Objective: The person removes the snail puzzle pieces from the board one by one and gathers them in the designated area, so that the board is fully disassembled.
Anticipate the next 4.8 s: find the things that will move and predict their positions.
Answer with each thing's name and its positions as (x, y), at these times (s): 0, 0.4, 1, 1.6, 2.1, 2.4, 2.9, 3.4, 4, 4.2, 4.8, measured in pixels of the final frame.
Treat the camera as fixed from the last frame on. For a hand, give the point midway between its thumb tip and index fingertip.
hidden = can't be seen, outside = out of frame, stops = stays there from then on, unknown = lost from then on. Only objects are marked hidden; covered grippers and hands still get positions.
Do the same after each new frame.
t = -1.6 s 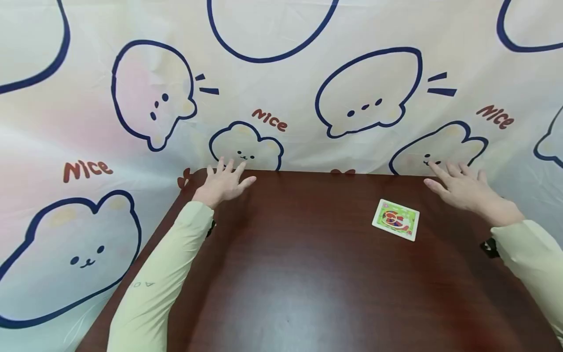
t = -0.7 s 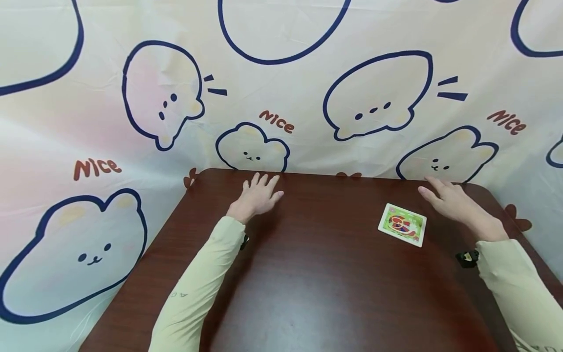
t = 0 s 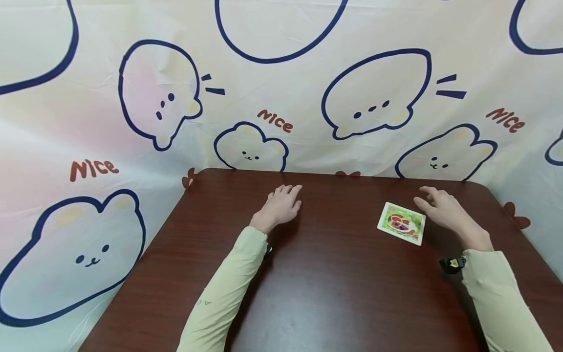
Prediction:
snail puzzle board: (402, 223) (402, 223) (401, 224) (399, 225) (393, 227) (384, 230) (369, 233) (364, 235) (352, 238) (346, 239) (334, 246)
left hand: (296, 193) (308, 198) (329, 207) (342, 222) (351, 224) (353, 227) (347, 229) (343, 233) (331, 237) (325, 238) (313, 246)
right hand: (413, 193) (410, 199) (406, 212) (404, 218) (396, 220) (387, 222) (369, 223) (362, 225) (352, 231) (348, 236) (342, 245)

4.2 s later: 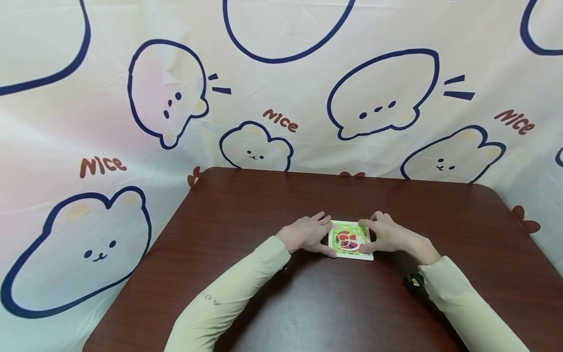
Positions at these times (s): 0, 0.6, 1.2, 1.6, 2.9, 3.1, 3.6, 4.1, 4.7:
snail puzzle board: (350, 240) (338, 246) (342, 242) stops
left hand: (329, 239) (317, 246) (323, 244) (322, 230) (325, 231) stops

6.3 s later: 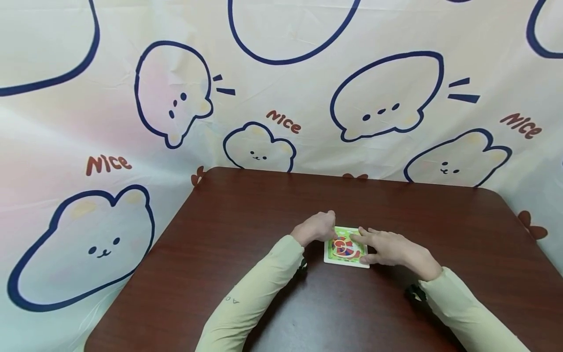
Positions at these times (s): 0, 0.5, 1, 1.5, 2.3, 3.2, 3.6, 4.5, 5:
green corner puzzle piece: hidden (336, 236) (333, 223) (314, 223) (292, 222) (278, 222) stops
left hand: (330, 232) (333, 232) (327, 223) (309, 221) (284, 220) (270, 223) (268, 221) (273, 220) (290, 211)

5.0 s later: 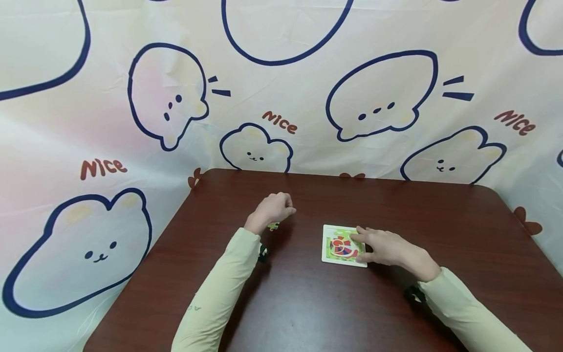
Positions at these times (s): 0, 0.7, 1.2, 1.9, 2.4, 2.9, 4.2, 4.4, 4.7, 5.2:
left hand: (288, 212) (324, 223) (334, 231) (335, 233) stops

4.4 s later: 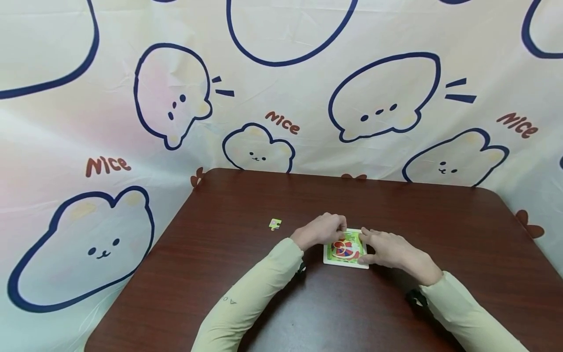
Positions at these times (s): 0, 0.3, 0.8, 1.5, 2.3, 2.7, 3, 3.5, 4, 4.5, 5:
green edge puzzle piece: (347, 236) (347, 235) (347, 235) (343, 232) (320, 223) (304, 226) (297, 228) stops
left hand: (338, 235) (338, 235) (339, 236) (339, 231) (313, 222) (296, 223) (289, 225) (288, 224) (288, 223) (301, 217) (320, 221)

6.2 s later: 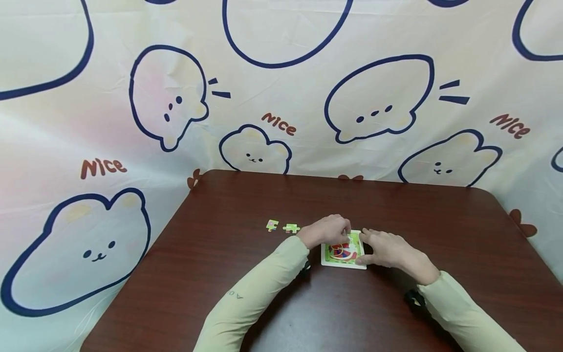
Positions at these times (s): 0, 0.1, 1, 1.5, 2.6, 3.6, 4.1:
green corner puzzle piece: (355, 238) (355, 238) (354, 238) (354, 236) (355, 237) (351, 237) (333, 232)
left hand: (343, 237) (342, 237) (343, 238) (344, 237) (346, 236) (347, 238) (330, 231)

